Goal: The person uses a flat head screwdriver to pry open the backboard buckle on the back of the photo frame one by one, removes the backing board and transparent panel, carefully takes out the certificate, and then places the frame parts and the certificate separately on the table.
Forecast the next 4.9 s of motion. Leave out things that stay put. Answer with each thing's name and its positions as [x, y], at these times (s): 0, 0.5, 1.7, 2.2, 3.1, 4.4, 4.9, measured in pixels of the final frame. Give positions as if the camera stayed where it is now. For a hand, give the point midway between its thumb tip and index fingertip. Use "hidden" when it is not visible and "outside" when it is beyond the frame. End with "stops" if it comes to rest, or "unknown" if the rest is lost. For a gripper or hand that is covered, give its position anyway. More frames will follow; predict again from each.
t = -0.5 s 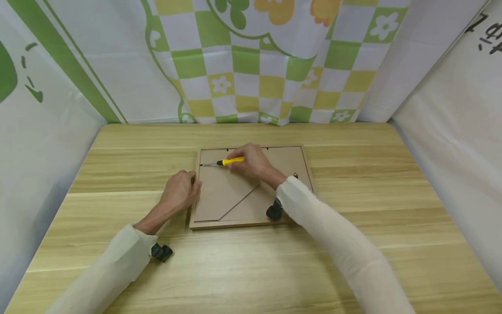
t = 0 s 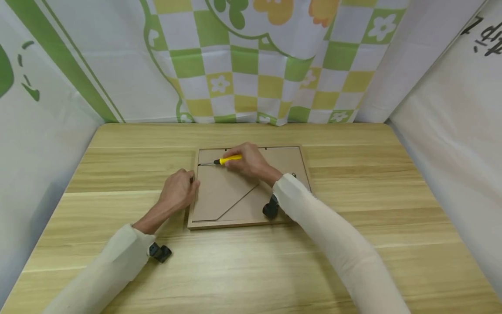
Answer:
yellow-handled screwdriver: [221, 161] [219, 161] [193, 152] [216, 152] [254, 169] [263, 174] [263, 173]
wooden photo frame: [252, 185] [252, 185] [252, 185] [252, 184] [252, 184] [249, 189] [248, 196]
brown backing board: [252, 184] [252, 184] [252, 184] [252, 184] [252, 184] [249, 189] [248, 195]
left hand: [191, 181] [191, 183] [191, 183] [191, 184] [212, 148] [202, 158] [196, 174]
right hand: [219, 161] [215, 159] [185, 158] [208, 151] [250, 168] [258, 173] [258, 172]

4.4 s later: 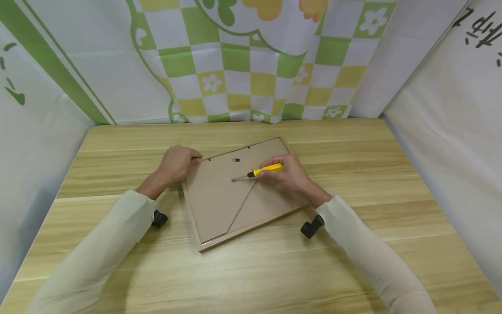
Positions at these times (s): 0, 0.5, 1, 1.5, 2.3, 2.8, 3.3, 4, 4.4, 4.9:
yellow-handled screwdriver: [257, 173] [257, 172] [256, 172] [256, 172] [254, 174] [244, 186] [230, 197] [224, 191] [206, 186] [207, 184]
left hand: [196, 159] [190, 175] [185, 192] [186, 201] [191, 207] [198, 178] [198, 179] [199, 181] stops
right hand: [252, 172] [253, 171] [252, 171] [251, 172] [250, 173] [240, 186] [228, 197] [219, 190] [195, 191] [194, 188]

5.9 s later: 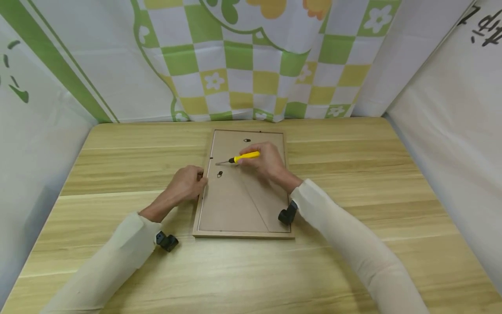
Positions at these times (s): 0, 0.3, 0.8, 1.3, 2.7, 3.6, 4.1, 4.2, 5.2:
yellow-handled screwdriver: [238, 159] [237, 157] [234, 156] [227, 146] [235, 157] [281, 156] [335, 155] [339, 156] [382, 161]
right hand: [233, 158] [234, 157] [230, 157] [218, 146] [232, 156] [275, 159] [324, 159] [329, 160] [372, 162]

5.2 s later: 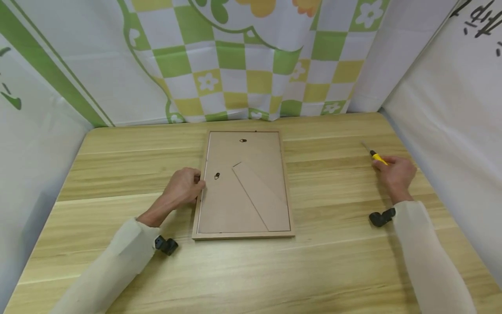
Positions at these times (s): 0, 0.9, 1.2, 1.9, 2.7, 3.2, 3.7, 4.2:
left hand: [194, 184] [195, 185] [195, 184] [196, 185] [195, 185] [196, 185] [197, 183] [192, 163]
right hand: [368, 158] [372, 162] [373, 162] [375, 154] [315, 166] [280, 184] stops

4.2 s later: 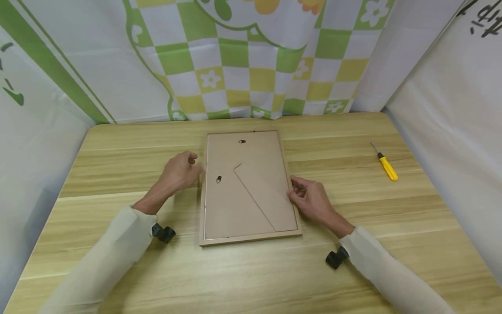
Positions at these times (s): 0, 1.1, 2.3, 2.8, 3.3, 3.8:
wooden photo frame: [247, 184] [250, 199] [247, 201] [248, 192] [250, 184] [248, 184]
brown backing board: [247, 184] [250, 199] [247, 201] [248, 192] [250, 184] [249, 184]
left hand: [194, 161] [197, 155] [192, 165] [185, 170] [185, 177] [183, 189]
right hand: [281, 184] [279, 174] [293, 171] [307, 165] [301, 169] [299, 173]

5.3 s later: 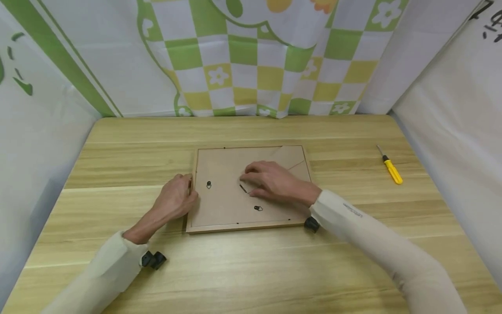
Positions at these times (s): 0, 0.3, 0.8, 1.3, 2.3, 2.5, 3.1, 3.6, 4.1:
brown backing board: [251, 186] [252, 185] [251, 184] [252, 186] [253, 191] [253, 192] [254, 191] [256, 193] [261, 193]
right hand: [239, 185] [238, 185] [238, 184] [238, 185] [246, 175] [256, 167] [263, 161] [272, 166] [281, 163]

